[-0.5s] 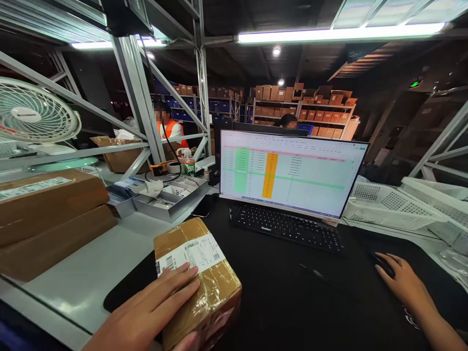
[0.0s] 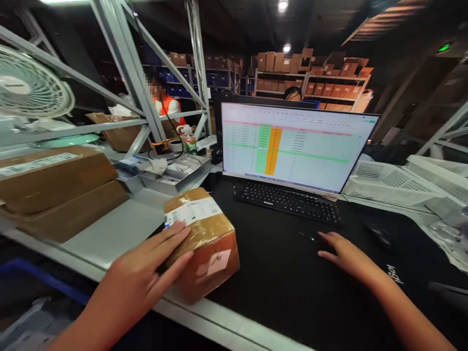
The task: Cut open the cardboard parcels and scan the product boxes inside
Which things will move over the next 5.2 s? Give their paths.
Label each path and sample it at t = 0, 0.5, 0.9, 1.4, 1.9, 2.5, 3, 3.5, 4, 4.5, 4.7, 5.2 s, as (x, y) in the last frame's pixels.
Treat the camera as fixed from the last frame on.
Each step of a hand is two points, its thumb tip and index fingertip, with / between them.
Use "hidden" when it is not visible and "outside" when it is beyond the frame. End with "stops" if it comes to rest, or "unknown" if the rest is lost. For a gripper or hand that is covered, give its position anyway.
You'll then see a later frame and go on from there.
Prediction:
taped brown cardboard parcel: (203, 242) (199, 245) (196, 249) (192, 252) (176, 259) (140, 267) (130, 267) (144, 253) (154, 242) (176, 248) (174, 250) (169, 246)
slim black utility knife: (312, 239) (318, 234) (236, 255) (228, 269) (289, 260) (165, 248) (162, 236) (187, 208) (198, 179) (201, 181) (208, 184) (222, 202)
left hand: (189, 261)/(192, 228) (186, 246)/(194, 225) (189, 258)/(196, 233) (189, 276)/(195, 246) (141, 278)/(174, 256) (117, 300)/(133, 262) (114, 287)/(125, 268) (125, 275)/(136, 258) (126, 266)/(136, 253) (137, 263)/(150, 230) (145, 252)/(161, 228) (150, 201)/(149, 211)
right hand: (324, 248)/(320, 236) (316, 242)/(310, 229) (267, 267)/(239, 252) (257, 286)/(231, 265) (300, 271)/(285, 258) (159, 241)/(165, 241) (155, 216)/(166, 223) (185, 189)/(186, 196) (201, 166)/(201, 174) (185, 196)/(197, 190) (192, 199)/(206, 192) (197, 224)/(211, 209)

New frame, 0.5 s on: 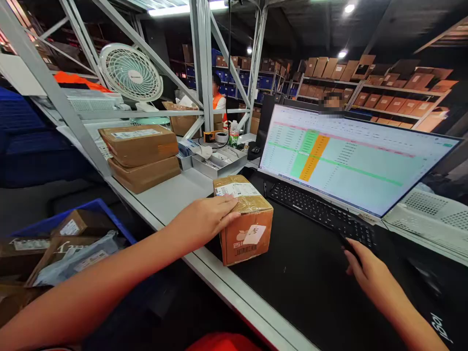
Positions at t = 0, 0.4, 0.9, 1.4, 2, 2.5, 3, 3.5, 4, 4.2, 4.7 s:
taped brown cardboard parcel: (244, 218) (241, 221) (237, 223) (224, 225) (200, 222) (196, 218) (204, 212) (211, 207) (218, 218) (217, 220) (214, 215)
slim black utility knife: (347, 246) (272, 236) (263, 245) (317, 257) (216, 214) (215, 204) (230, 188) (240, 167) (243, 170) (248, 173) (261, 190)
left hand: (238, 215)/(239, 202) (239, 224)/(240, 209) (234, 239)/(238, 219) (199, 230)/(221, 222) (183, 240)/(196, 216) (185, 229)/(192, 219) (191, 223)/(198, 214) (192, 218)/(197, 211) (194, 220)/(204, 198) (198, 214)/(209, 199) (205, 176)/(201, 184)
right hand: (345, 252)/(339, 239) (302, 252)/(280, 231) (290, 265)/(270, 241) (329, 268)/(315, 253) (217, 205)/(219, 208) (216, 187)/(221, 195) (234, 172)/(232, 179) (246, 156)/(244, 163) (229, 179)/(237, 177) (236, 182)/(245, 180) (240, 203)/(251, 194)

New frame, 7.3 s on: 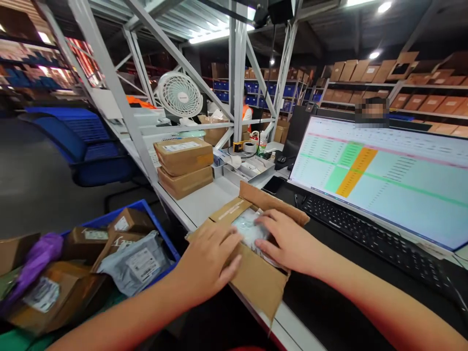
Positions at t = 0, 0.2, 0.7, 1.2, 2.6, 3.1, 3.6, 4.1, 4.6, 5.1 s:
taped brown cardboard parcel: (250, 244) (247, 242) (240, 248) (248, 246) hidden (228, 197) stops
slim black utility knife: hidden hidden hidden hidden hidden hidden (467, 300) outside outside (423, 314)
translucent printed plastic bag: (250, 229) (246, 225) (238, 223) (244, 221) hidden (332, 291) (328, 288) (332, 286) (335, 295) (348, 297)
pale blue-white beauty product box: hidden hidden hidden hidden hidden (331, 294) (328, 290) (331, 289) (335, 297) (348, 301)
left hand: (235, 260)/(240, 248) (234, 248)/(236, 220) (214, 207)/(207, 203) (203, 241)/(229, 206) unknown
right hand: (254, 245)/(252, 225) (244, 238)/(255, 218) (224, 237)/(241, 225) (241, 240)/(247, 214) unknown

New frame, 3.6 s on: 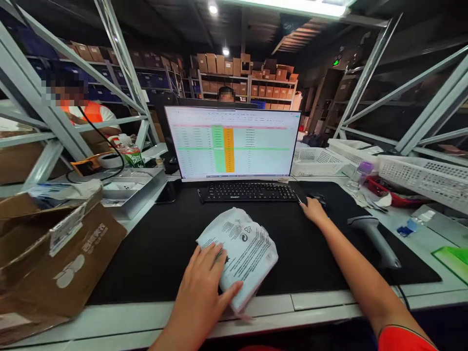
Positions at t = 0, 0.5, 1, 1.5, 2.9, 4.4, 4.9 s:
slim black utility knife: (299, 199) (311, 193) (288, 245) (281, 225) (316, 223) stops
translucent printed plastic bag: (238, 253) (239, 250) (244, 254) (248, 249) (234, 240) (231, 259) (228, 246)
pale blue-white beauty product box: (238, 255) (239, 253) (245, 256) (250, 252) (240, 240) (234, 256) (214, 240)
left hand: (233, 275)/(228, 254) (231, 265)/(233, 270) (213, 230)/(214, 236) (214, 240)/(214, 249) (200, 208)/(197, 214) (210, 293)/(203, 276) (211, 268)/(199, 240)
right hand: (299, 199)/(304, 196) (311, 203)/(307, 198) (299, 254)/(293, 249) (306, 231)/(285, 224) (261, 271)/(279, 271) (285, 292)/(270, 258) (274, 261)/(269, 260)

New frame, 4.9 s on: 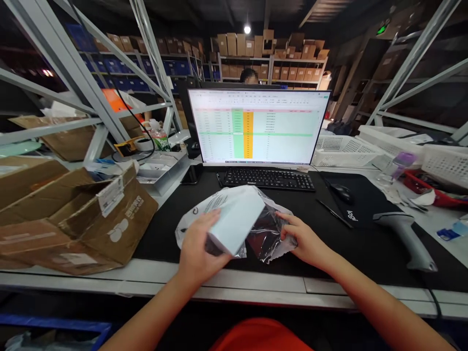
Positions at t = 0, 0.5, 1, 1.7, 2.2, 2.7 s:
translucent printed plastic bag: (245, 226) (241, 227) (224, 245) (216, 221) stops
pale blue-white beauty product box: (233, 219) (168, 210) (214, 171) (309, 223) (275, 206) (265, 201)
left hand: (230, 243)/(220, 217) (132, 221)/(141, 196) (185, 185)/(186, 172) (277, 245)/(275, 203) (273, 220)/(259, 207) (267, 214)/(252, 204)
right hand: (289, 245)/(284, 244) (279, 236)/(276, 232) (260, 260)/(251, 244) (320, 238)/(308, 224) (374, 212)/(397, 204) unknown

